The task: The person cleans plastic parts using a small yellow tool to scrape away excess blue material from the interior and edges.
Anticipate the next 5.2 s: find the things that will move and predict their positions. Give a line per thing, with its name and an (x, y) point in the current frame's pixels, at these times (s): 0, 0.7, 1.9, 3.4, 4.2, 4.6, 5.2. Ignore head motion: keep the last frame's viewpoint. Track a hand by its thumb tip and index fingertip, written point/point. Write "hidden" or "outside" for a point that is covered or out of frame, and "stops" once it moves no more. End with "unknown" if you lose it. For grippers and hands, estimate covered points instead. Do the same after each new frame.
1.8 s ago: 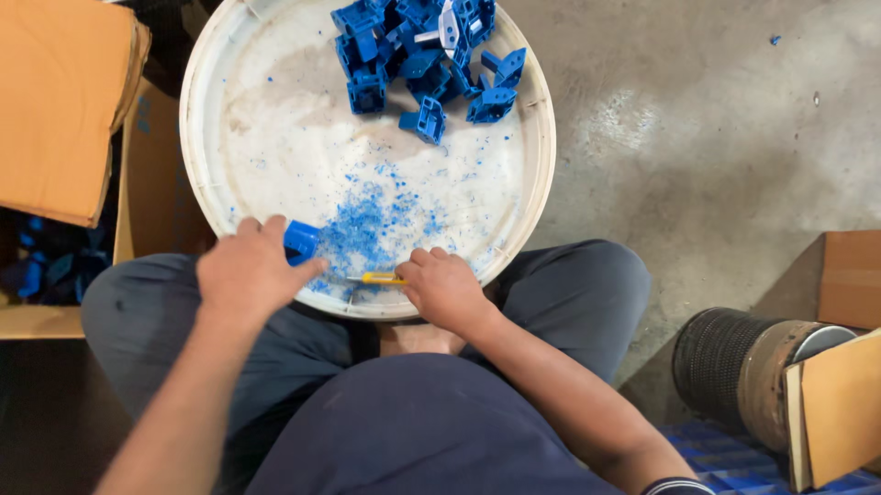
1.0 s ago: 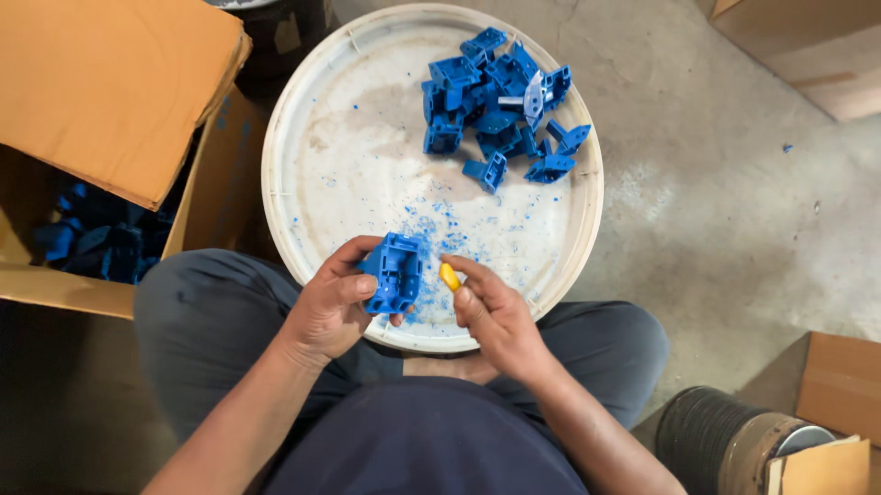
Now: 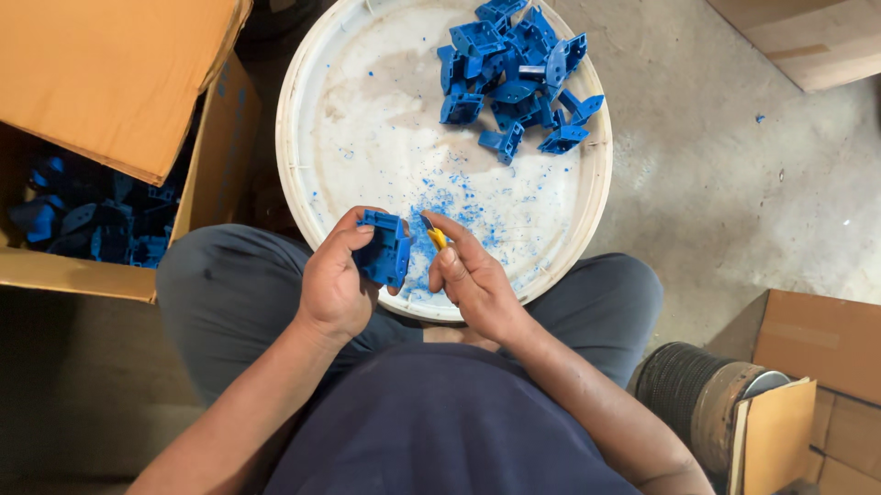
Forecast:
yellow utility knife: (439, 241) (437, 256) (463, 255) (442, 247) (463, 241) (470, 271) (442, 321)
blue plastic housing: (384, 249) (388, 238) (421, 251) (382, 274) (433, 270) (413, 297) (415, 311)
left hand: (362, 229)/(388, 223) (372, 209)/(376, 223) (428, 254)/(421, 222) (367, 254)/(383, 231) (408, 304)/(425, 238) (438, 338)/(425, 274) (439, 360)/(441, 294)
right hand: (444, 255)/(430, 220) (440, 265)/(424, 244) (439, 255)/(447, 250) (417, 282)/(417, 246) (443, 263)/(439, 253) (477, 284)/(456, 259) (450, 334)/(450, 304)

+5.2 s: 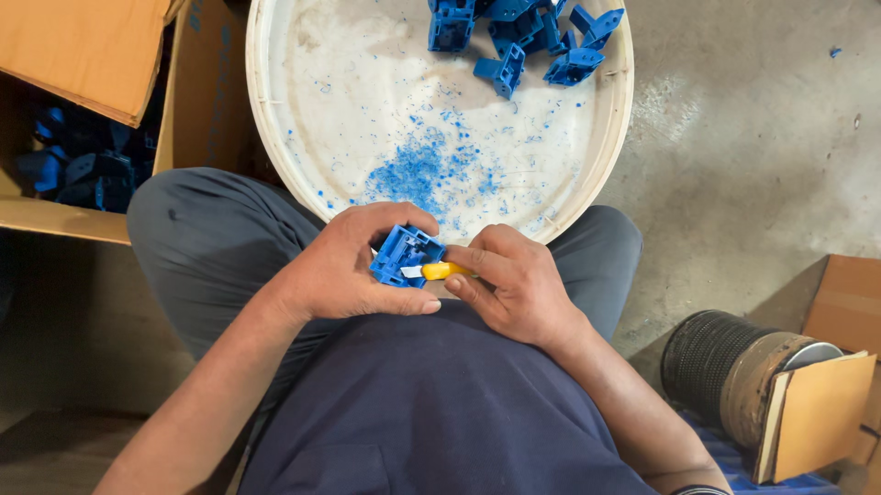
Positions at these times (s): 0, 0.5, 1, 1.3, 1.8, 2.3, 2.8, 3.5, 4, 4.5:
yellow utility knife: (439, 271) (436, 273) (434, 271) (436, 263) (437, 259) (438, 245) (449, 265) (451, 255) (446, 261) (444, 262)
left hand: (432, 311)/(436, 241) (431, 306)/(435, 249) (437, 303)/(436, 251) (444, 290)/(432, 238) (450, 284)/(434, 240) (458, 276)/(428, 226) (442, 293)/(431, 241) (443, 281)/(426, 231) stops
right hand: (447, 285)/(447, 252) (445, 287)/(447, 262) (446, 283)/(450, 258) (453, 277)/(449, 251) (453, 273)/(448, 247) (454, 258)/(443, 240) (453, 275)/(452, 258) (461, 265)/(458, 255) (453, 270)/(453, 254) (451, 273)/(452, 252)

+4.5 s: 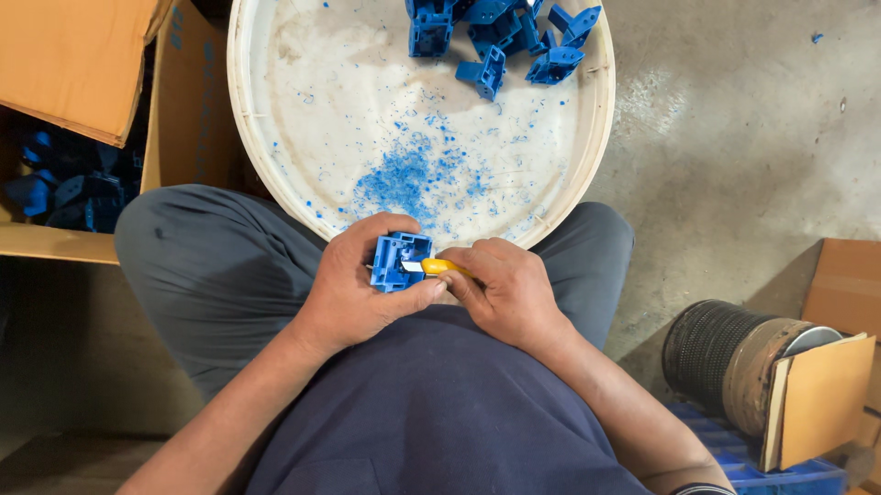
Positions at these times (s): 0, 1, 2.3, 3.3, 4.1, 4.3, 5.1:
right hand: (443, 278)/(444, 256) (443, 279)/(439, 263) (443, 268)/(446, 247) (444, 264)/(448, 268) (448, 260)/(440, 240) (450, 254)/(446, 265) (443, 267)/(441, 266)

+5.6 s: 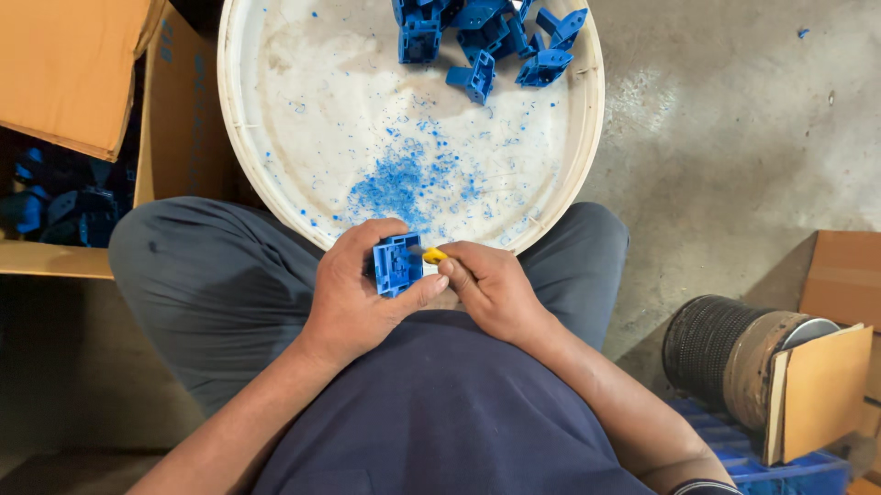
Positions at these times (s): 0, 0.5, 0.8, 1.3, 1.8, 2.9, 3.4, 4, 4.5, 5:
yellow utility knife: (434, 256) (432, 250) (434, 256) (431, 264) (432, 265) (428, 281) stops
blue plastic housing: (398, 264) (400, 265) (396, 263) (397, 267) (398, 267) (406, 282) (397, 274) (404, 275) stops
left hand: (437, 282)/(403, 236) (441, 285)/(405, 235) (435, 281)/(401, 232) (432, 284)/(405, 236) (433, 285)/(408, 234) (424, 299)/(421, 258) (422, 300)/(417, 256) (425, 300)/(420, 253) stops
right hand: (443, 262)/(434, 254) (439, 260)/(432, 248) (444, 263)/(434, 251) (439, 271)/(434, 254) (441, 273)/(434, 252) (436, 286)/(438, 284) (438, 299)/(434, 273) (437, 279)/(439, 273) (438, 278)/(445, 284) (438, 285)/(451, 291)

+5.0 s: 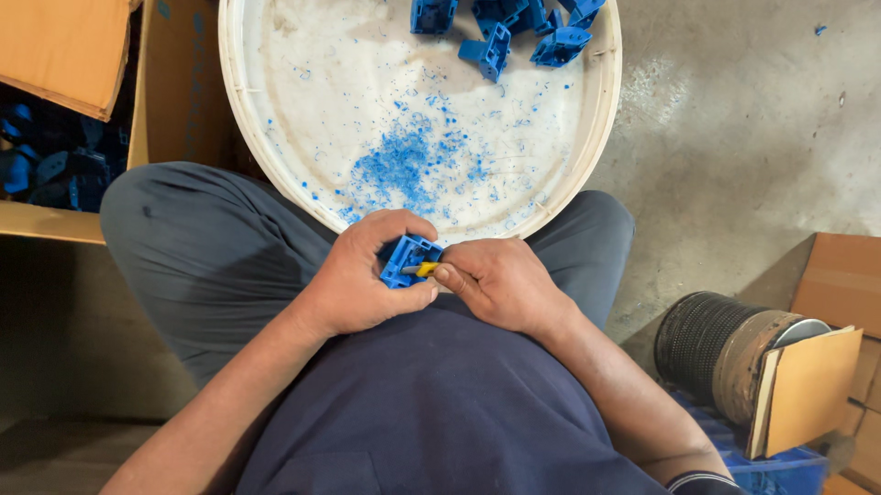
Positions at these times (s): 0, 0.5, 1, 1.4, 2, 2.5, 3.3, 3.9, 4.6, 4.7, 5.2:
yellow utility knife: (427, 269) (457, 226) (444, 173) (448, 163) (463, 201) (432, 205) (419, 239) (418, 264) (431, 242) (429, 244) (430, 250)
blue plastic housing: (409, 261) (403, 251) (406, 213) (400, 195) (416, 218) (383, 226) (379, 247) (389, 233) (367, 248) stops
left hand: (429, 290)/(427, 242) (432, 297)/(416, 227) (414, 221)/(422, 191) (406, 228)/(402, 189) (442, 246)/(433, 207) (410, 240)/(379, 195) (387, 260)/(411, 240) (378, 242)/(395, 216) (381, 261)/(370, 217) stops
right hand: (439, 273)/(452, 279) (435, 253)/(445, 215) (428, 181)/(426, 154) (422, 180)/(423, 157) (438, 219)/(430, 199) (430, 218)/(412, 211) (423, 241)/(417, 238) (424, 268)/(419, 261) (403, 265)/(425, 241) (401, 265)/(428, 248) (402, 265)/(445, 262)

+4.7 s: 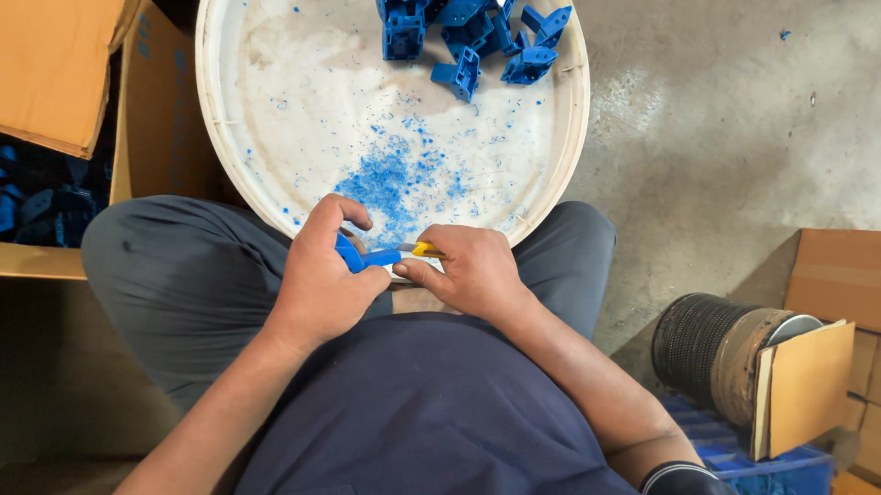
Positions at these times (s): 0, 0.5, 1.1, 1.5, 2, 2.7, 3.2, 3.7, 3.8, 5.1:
yellow utility knife: (423, 249) (424, 255) (417, 270) (426, 251) (425, 262) (476, 116) (466, 80) (418, 182) (411, 209) (392, 261)
blue plastic housing: (458, 74) (458, 74) (458, 74) (458, 74) (458, 74) (458, 74) (455, 84) (341, 203) (371, 231) (359, 286)
left hand: (376, 267)/(363, 224) (378, 266)/(363, 226) (374, 260)/(358, 222) (378, 277)/(367, 224) (384, 282)/(378, 229) (212, 110)/(147, 33) unknown
right hand: (395, 271)/(422, 253) (396, 271)/(440, 267) (397, 282)/(437, 275) (400, 277)/(425, 267) (396, 281)/(438, 277) (449, 135)/(468, 126) (455, 88)/(465, 97) (405, 201)/(399, 178) (417, 221)/(403, 200) (364, 330)/(394, 268)

